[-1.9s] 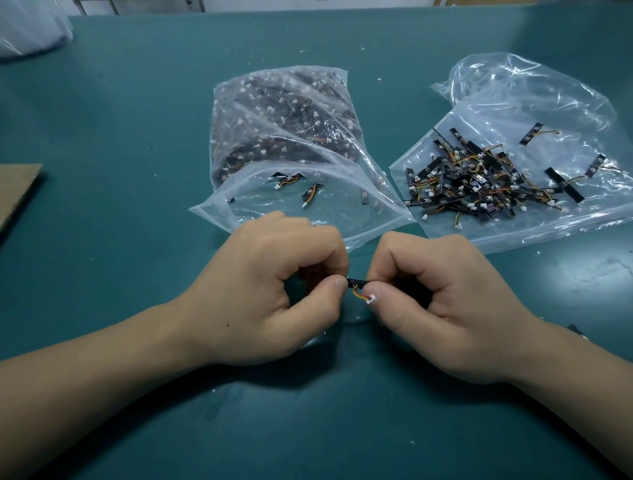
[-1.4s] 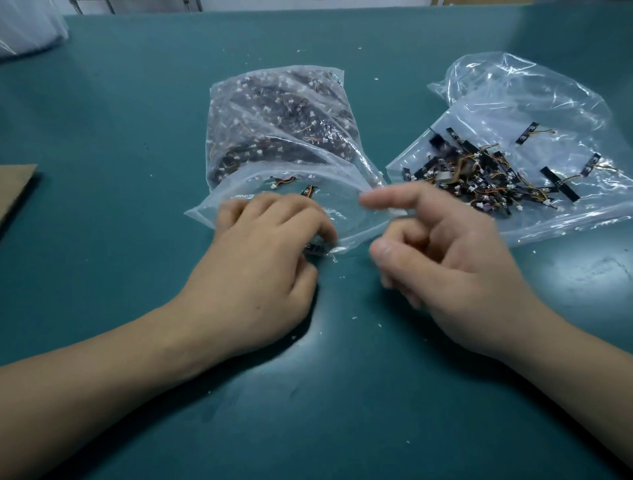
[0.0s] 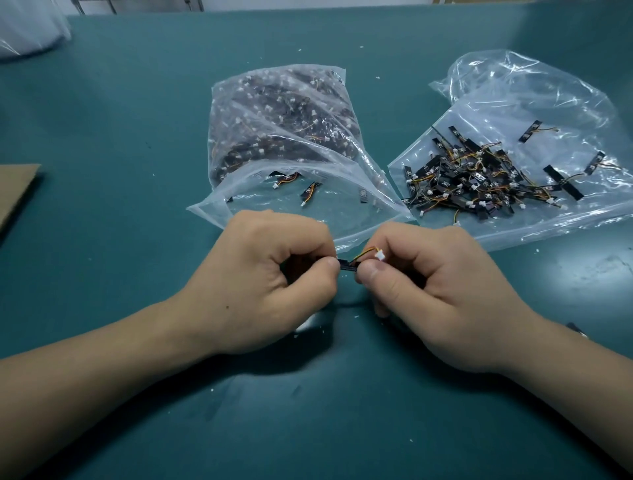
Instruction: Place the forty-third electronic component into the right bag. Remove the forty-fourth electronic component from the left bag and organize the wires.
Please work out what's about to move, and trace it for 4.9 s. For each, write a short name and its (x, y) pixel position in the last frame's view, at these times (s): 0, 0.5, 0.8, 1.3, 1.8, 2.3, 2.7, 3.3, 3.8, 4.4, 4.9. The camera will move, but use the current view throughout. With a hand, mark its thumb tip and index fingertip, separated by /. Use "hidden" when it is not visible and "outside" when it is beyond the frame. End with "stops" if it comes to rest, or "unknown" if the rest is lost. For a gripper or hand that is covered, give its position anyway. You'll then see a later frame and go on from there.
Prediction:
small black circuit strip with wires: (349, 264) (351, 265) (353, 266) (352, 268) (355, 271) (358, 266) (355, 268) (353, 272) (346, 276) (521, 86) hidden
small black circuit strip with wires: (310, 192) (310, 192) (310, 192) (310, 192) (310, 192) (310, 192) (310, 192) (310, 192) (310, 192) (310, 192) (324, 216)
left hand: (331, 254)/(316, 279) (333, 256)/(323, 281) (333, 263)/(320, 285) (333, 264)/(326, 284) (340, 270)/(328, 291) (339, 259)/(336, 278) (336, 260)/(327, 283) (338, 263)/(320, 287) (329, 263)/(309, 290) (302, 217)/(323, 217) (333, 250)/(329, 189)
right hand: (360, 263)/(372, 285) (362, 258)/(374, 281) (364, 260)/(378, 282) (364, 263)/(374, 285) (366, 261)/(376, 282) (371, 259)/(380, 283) (367, 260)/(377, 288) (362, 269)/(369, 292) (357, 270)/(365, 292) (426, 200)/(400, 187) (355, 282)/(342, 289)

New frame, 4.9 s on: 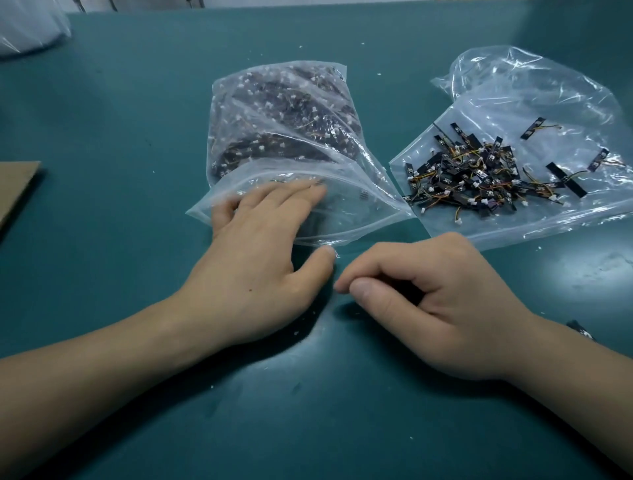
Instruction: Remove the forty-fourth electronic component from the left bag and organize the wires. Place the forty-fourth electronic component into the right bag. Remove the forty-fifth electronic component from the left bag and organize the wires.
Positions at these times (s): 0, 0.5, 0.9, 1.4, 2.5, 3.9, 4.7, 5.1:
small black circuit strip with wires: (324, 212) (339, 238) (347, 239) (353, 239) (353, 245) (355, 246) (354, 257) (352, 248)
left hand: (333, 247)/(329, 185) (302, 235)/(334, 248) (313, 232)/(347, 245) (348, 240)/(336, 237) (347, 251)/(330, 258) (348, 243)/(329, 253) (347, 246)/(339, 253) (339, 244)/(333, 264)
right hand: (355, 279)/(341, 286) (362, 249)/(362, 227) (354, 257)/(350, 264) (361, 253)/(348, 246) (367, 251)/(373, 264) (370, 245)/(363, 249) (363, 253)/(371, 273) (362, 252)/(368, 270)

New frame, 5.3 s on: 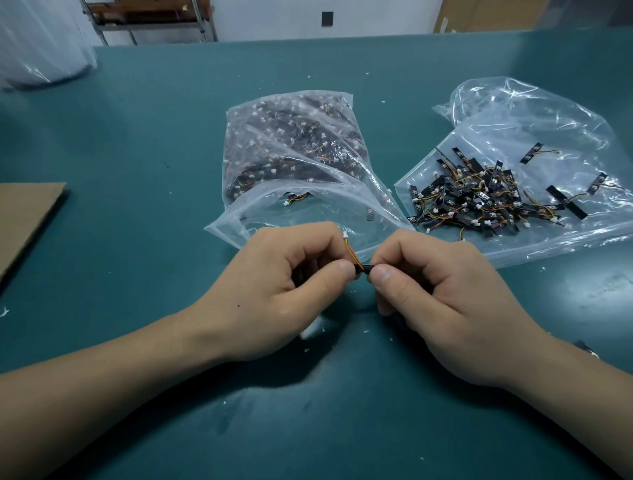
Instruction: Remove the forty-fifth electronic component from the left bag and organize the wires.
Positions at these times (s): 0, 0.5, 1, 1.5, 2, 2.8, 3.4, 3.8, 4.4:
small black circuit strip with wires: (363, 268) (364, 277) (360, 264) (509, 153) stops
small black circuit strip with wires: (297, 197) (297, 197) (297, 197) (294, 208) (355, 249) (360, 255) (360, 269) (362, 266) (362, 274)
left hand: (349, 264)/(344, 282) (347, 271)/(338, 290) (332, 247)/(345, 255) (339, 258)/(314, 210) (331, 246)/(339, 242) (354, 261)/(353, 269) (350, 263)/(345, 284) (346, 261)/(344, 284) (347, 268)/(342, 291)
right hand: (373, 271)/(381, 290) (371, 280)/(381, 299) (375, 278)/(387, 305) (359, 303)/(347, 302) (372, 267)/(365, 235) (367, 273)/(372, 287) (371, 271)/(369, 302) (373, 270)/(372, 299) (376, 278)/(381, 307)

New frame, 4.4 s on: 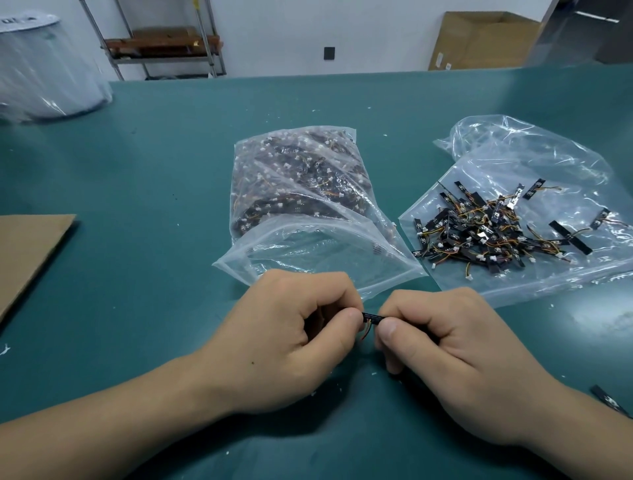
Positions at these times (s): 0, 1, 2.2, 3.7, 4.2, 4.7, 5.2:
left hand: (355, 308)/(350, 332) (353, 309)/(343, 333) (362, 311)/(362, 327) (354, 320)/(356, 332) (356, 319)/(355, 331) (357, 322)/(356, 331) (356, 315)/(353, 327)
right hand: (384, 320)/(390, 349) (380, 319)/(392, 349) (379, 329)/(363, 296) (376, 330)/(357, 312) (377, 332)/(361, 313) (378, 328)/(360, 309) (376, 326)/(356, 309)

